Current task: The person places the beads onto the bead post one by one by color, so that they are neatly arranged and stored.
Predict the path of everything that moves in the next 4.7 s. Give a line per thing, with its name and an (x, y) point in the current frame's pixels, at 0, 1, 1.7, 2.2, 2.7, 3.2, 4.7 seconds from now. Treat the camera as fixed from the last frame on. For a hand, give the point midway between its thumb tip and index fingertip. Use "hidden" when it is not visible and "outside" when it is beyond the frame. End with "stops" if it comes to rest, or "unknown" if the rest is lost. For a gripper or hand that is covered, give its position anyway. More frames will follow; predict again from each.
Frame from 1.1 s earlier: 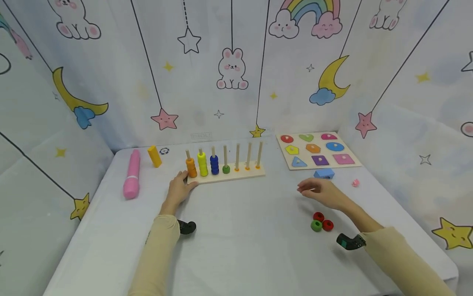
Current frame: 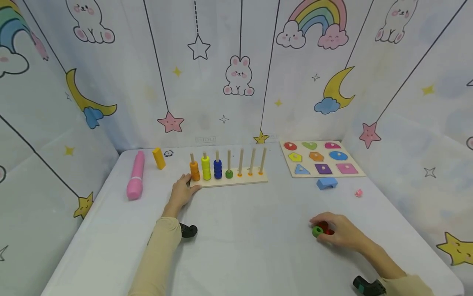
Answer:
green bead: (317, 231) (243, 158) (228, 154) (229, 170) stops
red bead: (323, 225) (323, 225) (323, 225) (323, 225) (323, 225) (322, 226) (252, 152)
right hand: (316, 231) (243, 157) (228, 146) (271, 165) (312, 207) (317, 225) (251, 151)

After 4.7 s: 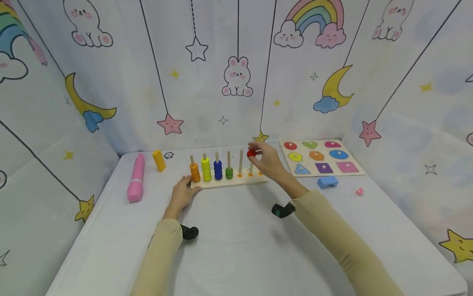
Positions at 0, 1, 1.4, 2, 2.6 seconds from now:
red bead: (251, 153) (240, 172) stops
red bead: (330, 234) (330, 234) (330, 234) (329, 237) (281, 184)
right hand: (250, 152) (259, 151) (301, 193) (327, 238) (280, 183)

